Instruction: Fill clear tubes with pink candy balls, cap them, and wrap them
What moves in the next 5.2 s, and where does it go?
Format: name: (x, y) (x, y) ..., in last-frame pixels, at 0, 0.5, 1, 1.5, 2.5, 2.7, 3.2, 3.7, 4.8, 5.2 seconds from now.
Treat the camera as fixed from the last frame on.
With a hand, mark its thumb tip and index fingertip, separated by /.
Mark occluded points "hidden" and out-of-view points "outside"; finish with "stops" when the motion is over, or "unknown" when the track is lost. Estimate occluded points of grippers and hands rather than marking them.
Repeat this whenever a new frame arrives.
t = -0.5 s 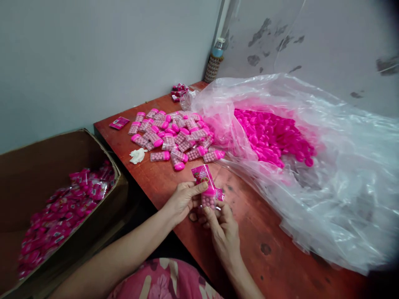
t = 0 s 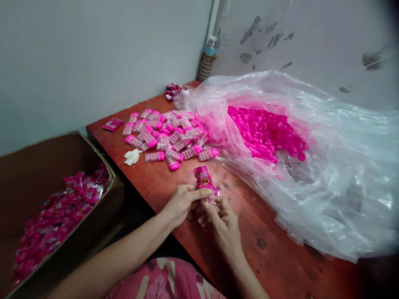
clear candy tube with pink cap: (208, 196) (199, 198) hidden hidden hidden hidden hidden hidden hidden hidden
pink printed wrapper sleeve: (204, 181) (196, 189) hidden hidden hidden hidden hidden hidden hidden hidden
clear candy tube with pink cap: (208, 154) (208, 154) (208, 154) (208, 154) (210, 167) (211, 167) (194, 189) (194, 191) stops
pink printed wrapper sleeve: hidden hidden (209, 196) (214, 192) (183, 183) (182, 179) (181, 176) (186, 175) (190, 175) (191, 178)
stack of pink wrapper sleeves: (212, 194) (212, 194) (206, 198) (211, 199) (199, 193) stops
left hand: (210, 190)/(209, 198) (206, 203)/(206, 210) (206, 205)/(207, 188) (215, 201)/(221, 189) (178, 180)/(178, 182) (174, 176)/(175, 176) (173, 172)/(174, 173) (180, 173)/(181, 176) (195, 182)/(193, 186) (196, 188)/(196, 191)
right hand: (206, 203)/(207, 202) (203, 206)/(208, 204) (227, 200)/(226, 199) (224, 194)/(226, 187) (215, 164)/(205, 157) (211, 164)/(222, 156) (189, 192)/(191, 188) (191, 195)/(193, 193) (194, 199)/(196, 193) (197, 201)/(200, 194)

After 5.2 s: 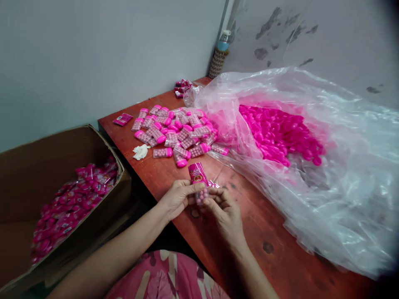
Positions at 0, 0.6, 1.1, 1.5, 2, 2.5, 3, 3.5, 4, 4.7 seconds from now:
clear candy tube with pink cap: (201, 192) (135, 154) (127, 136) (127, 136) (125, 136) hidden hidden hidden hidden hidden
pink printed wrapper sleeve: (198, 176) (131, 155) (127, 136) (127, 136) (125, 136) hidden hidden hidden hidden hidden
clear candy tube with pink cap: (219, 149) (219, 149) (219, 149) (219, 149) (219, 149) (219, 149) (219, 149) (218, 153) (231, 183) (212, 198)
pink printed wrapper sleeve: hidden (211, 195) (220, 195) (223, 195) (208, 197) (205, 190) (210, 195) (196, 183) (197, 182) (200, 179)
stack of pink wrapper sleeves: (211, 188) (211, 188) (217, 196) (213, 193) (206, 191) stops
left hand: (205, 186)/(204, 189) (154, 166)/(160, 162) (216, 200)/(222, 196) (228, 205)/(225, 183) (133, 139)/(125, 128) (149, 165)/(149, 162) (210, 192)/(208, 200) (196, 180)/(195, 185) (195, 179)/(194, 181) (196, 176)/(196, 177)
right hand: (205, 199)/(207, 192) (233, 188)/(232, 187) (240, 199)/(238, 199) (228, 196)/(232, 185) (214, 195)/(219, 186) (211, 186)/(214, 179) (221, 175)/(219, 173) (221, 156)/(218, 152) (243, 185)/(247, 180) (213, 204)/(214, 207)

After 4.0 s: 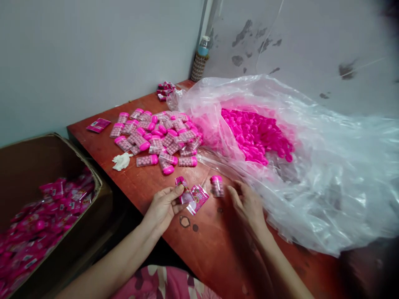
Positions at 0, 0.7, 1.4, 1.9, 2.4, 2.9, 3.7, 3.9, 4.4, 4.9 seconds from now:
clear candy tube with pink cap: (218, 186) (200, 205) (198, 203) (202, 204) (200, 202) (188, 200) hidden hidden hidden hidden
pink printed wrapper sleeve: (184, 190) (187, 187) (188, 186) (196, 189) (197, 193) (183, 194) hidden hidden hidden hidden
pink printed wrapper sleeve: hidden hidden hidden hidden hidden hidden (200, 198) (200, 200) (187, 199) (173, 195)
stack of pink wrapper sleeves: (197, 199) (197, 199) (197, 199) (197, 199) (197, 199) (197, 199) (199, 202) (198, 206) (195, 207) (188, 209)
left hand: (182, 188)/(181, 189) (183, 184)/(183, 185) (191, 187)/(189, 192) (203, 198)/(202, 206) (207, 203)/(204, 215) (192, 202)/(192, 208) (196, 202)/(204, 198) (196, 202)/(205, 199) (191, 199)/(191, 204) (176, 191)/(174, 196)
right hand: (229, 187)/(232, 181) (201, 213)/(202, 215) (197, 210)/(200, 211) (203, 212)/(205, 212) (202, 212)/(205, 214) (200, 208)/(203, 205) (215, 204)/(212, 203) (214, 204)/(214, 199) (192, 193)/(193, 182) (198, 170)/(188, 166)

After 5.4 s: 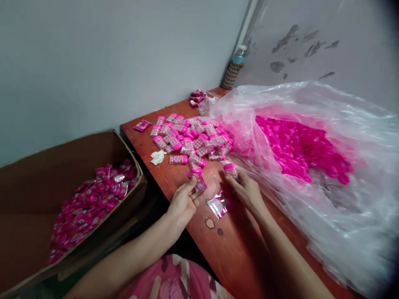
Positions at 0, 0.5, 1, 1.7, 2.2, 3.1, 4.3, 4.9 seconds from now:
clear candy tube with pink cap: (231, 173) (214, 200) (213, 200) (216, 200) hidden hidden hidden hidden
pink printed wrapper sleeve: (197, 181) (202, 180) (208, 181) (213, 188) hidden hidden hidden hidden
clear candy tube with pink cap: hidden hidden hidden hidden hidden hidden (229, 177) (215, 198)
pink printed wrapper sleeve: hidden hidden hidden hidden (223, 203) (224, 200) (193, 180) (200, 177)
left hand: (194, 180)/(194, 180) (200, 179)/(201, 182) (217, 189)/(213, 197) (224, 198)/(220, 206) (201, 194)/(198, 179) (224, 202)/(224, 196) (191, 181)/(191, 181) (200, 179)/(200, 181)
right hand: (225, 178)/(229, 180) (212, 204)/(210, 204) (209, 207)/(209, 211) (222, 209)/(221, 204) (250, 201)/(247, 201) (230, 198)/(232, 187) (233, 178)/(236, 173) (216, 200)/(218, 200)

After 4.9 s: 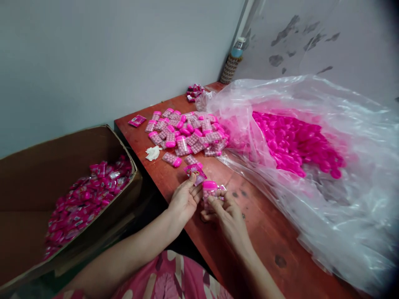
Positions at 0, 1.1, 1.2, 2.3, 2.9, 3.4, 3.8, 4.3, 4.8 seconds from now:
pink printed wrapper sleeve: (196, 173) (207, 175) (207, 175) (205, 179) hidden hidden hidden hidden hidden
pink printed wrapper sleeve: hidden hidden hidden hidden (218, 198) (222, 198) (226, 197) (197, 196) (183, 178)
left hand: (195, 174)/(195, 177) (215, 187)/(213, 193) (214, 185)/(214, 193) (214, 190)/(212, 197) (187, 180)/(188, 167) (219, 198)/(223, 194) (219, 199)/(226, 196) (199, 196)/(198, 201) (184, 177)/(183, 179)
right hand: (210, 196)/(212, 195) (212, 196)/(214, 198) (213, 196)/(214, 198) (214, 203)/(216, 195) (247, 196)/(245, 198) (239, 201)/(237, 202) (232, 197)/(237, 189) (200, 169)/(192, 162) (208, 175)/(207, 170)

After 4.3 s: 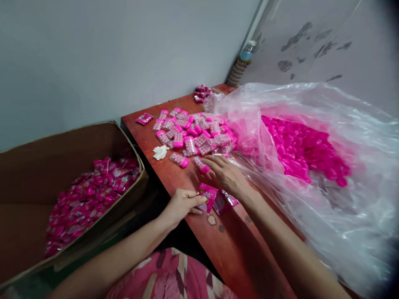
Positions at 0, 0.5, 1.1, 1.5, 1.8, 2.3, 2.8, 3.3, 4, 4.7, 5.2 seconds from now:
clear candy tube with pink cap: hidden (223, 173) (221, 204) (222, 203) (221, 206) (221, 203) (227, 218) (224, 202) (228, 207) (226, 203) (228, 203)
pink printed wrapper sleeve: (206, 198) (192, 179) (212, 179) (219, 182) (222, 185) (219, 185) (233, 199) (222, 182) (222, 186) (222, 184) (228, 186)
left hand: (209, 198)/(207, 203) (192, 178)/(192, 180) (219, 182)/(215, 189) (226, 192)/(223, 199) (228, 195)/(225, 205) (226, 196)/(225, 207) (236, 212)/(232, 221) (228, 191)/(225, 198) (229, 195)/(226, 206) (229, 194)/(225, 203) (227, 193)/(222, 200)
right hand: (210, 171)/(201, 164) (218, 178)/(216, 172) (221, 201)/(218, 200) (221, 204)/(219, 204) (224, 204)/(221, 206) (224, 209)/(223, 207) (240, 187)/(239, 193) (227, 214)/(224, 210) (234, 214)/(232, 211) (234, 214)/(233, 213) (230, 215)/(228, 208)

